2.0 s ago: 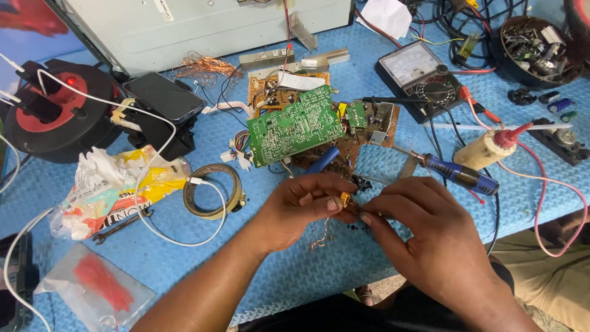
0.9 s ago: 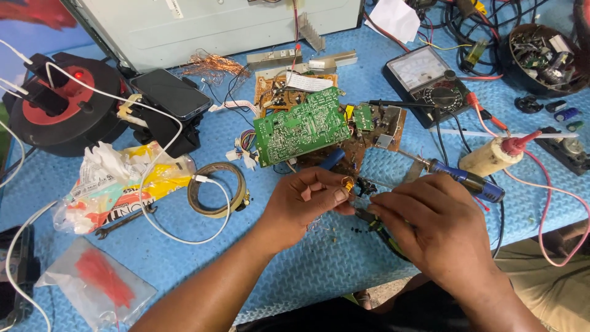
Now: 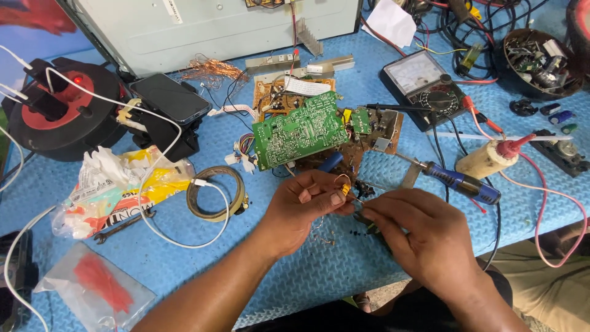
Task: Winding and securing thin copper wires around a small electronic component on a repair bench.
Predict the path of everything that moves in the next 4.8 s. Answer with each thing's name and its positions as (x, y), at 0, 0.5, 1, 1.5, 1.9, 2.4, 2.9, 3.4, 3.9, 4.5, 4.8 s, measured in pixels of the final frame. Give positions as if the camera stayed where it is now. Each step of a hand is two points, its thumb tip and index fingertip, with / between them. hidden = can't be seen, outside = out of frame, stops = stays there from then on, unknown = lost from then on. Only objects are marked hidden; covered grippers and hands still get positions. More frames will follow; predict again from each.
small yellow toroidal coil: (346, 189) (353, 194) (352, 204) (364, 218) (362, 205) (357, 202) (350, 196) (353, 201) (357, 209) (364, 232) (358, 213)
thin copper wire strand: (357, 202) (327, 234) (345, 236) (367, 237) (364, 183) (363, 224) (341, 240) (361, 243) (381, 246) (382, 267) (388, 258)
left hand: (340, 200)/(342, 186) (345, 199)/(356, 187) (356, 214)/(354, 198) (356, 223)/(361, 211) (352, 215)/(360, 195) (351, 210)/(355, 195) (343, 200)/(349, 191) (346, 202)/(356, 192) (346, 209)/(364, 201) (354, 227)/(367, 219) (350, 210)/(361, 204)
right hand: (372, 215)/(368, 207) (353, 215)/(379, 199) (365, 218)/(365, 209) (375, 256)/(378, 259) (369, 225)/(365, 217) (363, 262)/(358, 235) (361, 262)/(346, 251) (380, 249)/(403, 253) (384, 228)/(379, 208) (379, 232)/(373, 225) (395, 231)/(393, 205)

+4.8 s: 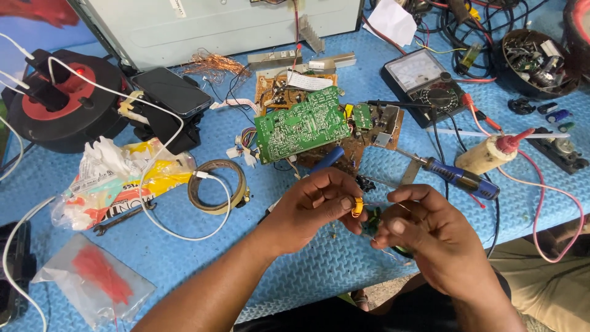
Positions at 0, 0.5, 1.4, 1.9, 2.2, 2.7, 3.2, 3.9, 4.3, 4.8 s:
small yellow toroidal coil: (358, 207) (358, 213) (354, 211) (356, 202) (359, 210) (356, 202) (361, 209) (354, 189) (367, 218) (366, 243)
thin copper wire strand: (387, 253) (413, 263) (373, 209) (374, 270) (373, 269) (377, 268) (387, 269) (359, 201) (357, 229) (381, 250)
left hand: (350, 204)/(360, 198) (349, 208)/(359, 204) (347, 206)/(365, 202) (348, 199)/(363, 191) (353, 207)/(366, 201) (349, 201)/(363, 192) (352, 207)/(365, 197) (348, 200)/(354, 184) (360, 240)/(381, 192) (364, 254)/(373, 232)
right hand: (394, 225)/(392, 200) (405, 210)/(379, 192) (396, 209)/(378, 203) (386, 207)/(373, 195) (378, 210)/(376, 210) (392, 213)/(386, 212) (385, 211)/(376, 195) (362, 209)/(362, 202) (384, 237)/(386, 233) (401, 260)/(391, 252)

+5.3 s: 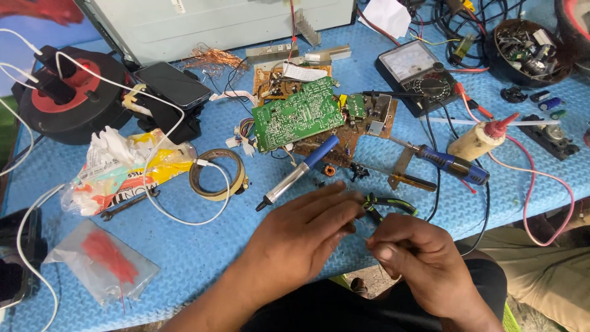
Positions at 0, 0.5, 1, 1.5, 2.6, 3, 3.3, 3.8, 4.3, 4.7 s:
small yellow toroidal coil: (354, 221) (350, 222) (346, 222) (335, 221) (355, 242) (353, 243) (358, 245) (357, 231) (352, 238) (346, 238)
thin copper wire strand: (380, 267) (381, 262) (382, 256) (383, 250) (393, 304) (399, 304) (402, 303) (402, 313) (383, 310) (384, 317)
left hand: (348, 232)/(358, 206) (337, 239)/(349, 211) (343, 231)/(353, 209) (333, 228)/(343, 210) (351, 252)/(371, 223) (342, 247)/(350, 238) (346, 248)/(355, 239) (352, 244)/(360, 216) (349, 251)/(365, 223) (347, 252)/(358, 228)
right hand: (380, 249)/(373, 247) (347, 256)/(353, 232) (417, 306)/(392, 299) (417, 318)/(421, 328) (377, 244)/(365, 230) (376, 246)/(365, 233) (370, 248)/(365, 235) (370, 240)/(376, 234) (368, 247)/(362, 230) (373, 249)/(373, 230)

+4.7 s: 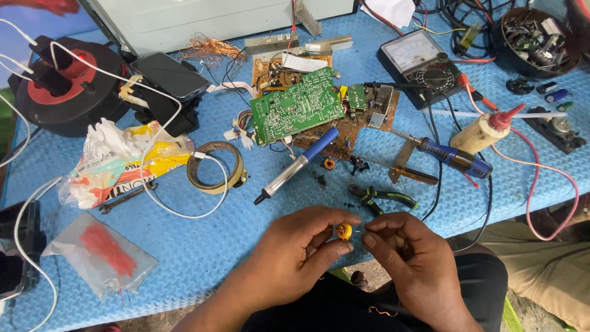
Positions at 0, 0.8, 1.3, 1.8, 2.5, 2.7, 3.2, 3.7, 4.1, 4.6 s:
small yellow toroidal coil: (344, 231) (353, 245) (347, 236) (344, 233) (349, 235) (348, 227) (339, 224) (342, 234) hidden hidden
thin copper wire strand: (382, 311) (370, 307) (373, 315) (374, 311) (354, 302) (350, 291) (357, 264) (362, 240) stops
left hand: (344, 245)/(356, 222) (362, 258)/(368, 235) (355, 246)/(359, 221) (349, 244)/(353, 217) (352, 243)/(359, 220) (351, 239)/(353, 212) (336, 232)/(343, 208) (348, 246)/(352, 221) (346, 248)/(348, 227) (352, 255)/(351, 236)
right hand: (372, 243)/(372, 223) (376, 242)/(365, 231) (371, 239)/(348, 224) (381, 238)/(357, 227) (366, 238)/(350, 228) (362, 236)/(363, 200) (350, 249)/(355, 224) (367, 246)/(361, 230) (350, 249)/(360, 259) (363, 253)/(365, 257)

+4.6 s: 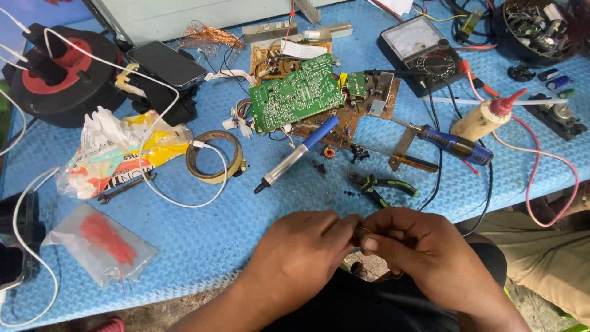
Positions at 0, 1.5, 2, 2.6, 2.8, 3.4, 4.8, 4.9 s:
small yellow toroidal coil: hidden (324, 210) (353, 231) (357, 240) stops
thin copper wire strand: (367, 231) (352, 219) (346, 242) (338, 278) hidden hidden (380, 286) (377, 288)
left hand: (354, 243)/(352, 224) (324, 211)/(337, 212) (349, 232)/(369, 221) (350, 240)/(356, 232) (354, 243)/(361, 231) (352, 241)/(366, 223) (349, 237)/(352, 235) (353, 238)/(352, 235)
right hand: (364, 241)/(366, 245) (371, 253)/(402, 266) (374, 249)/(375, 221) (367, 250)/(355, 239) (373, 248)/(361, 232) (377, 241)/(370, 229) (371, 242)/(364, 228) (367, 243)/(359, 231)

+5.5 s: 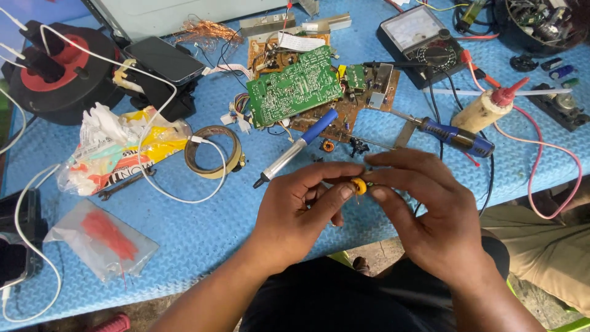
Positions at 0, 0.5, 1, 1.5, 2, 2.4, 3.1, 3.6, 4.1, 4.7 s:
small yellow toroidal coil: (359, 186) (346, 156) (344, 153) (341, 151) (339, 148) (337, 144) (333, 151) (306, 138) (329, 155) (345, 159)
thin copper wire strand: hidden hidden (335, 197) (351, 163) (345, 166) (348, 166) (336, 200) (328, 227) (409, 173) (349, 214)
left hand: (348, 190)/(358, 169) (348, 167)/(345, 145) (343, 149)/(350, 133) (337, 148)/(340, 133) (329, 151)/(351, 138) (337, 150)/(339, 132) (325, 150)/(333, 145) (296, 140)/(301, 130) (318, 154)/(329, 144) (335, 160)/(342, 154)
right hand: (377, 191)/(369, 179) (360, 166)/(361, 159) (343, 173)/(349, 160) (353, 173)/(347, 171) (350, 180)/(342, 172) (351, 184)/(352, 161) (365, 268)/(347, 242) (355, 243)/(342, 244) (499, 133)/(474, 158) (364, 174)/(362, 146)

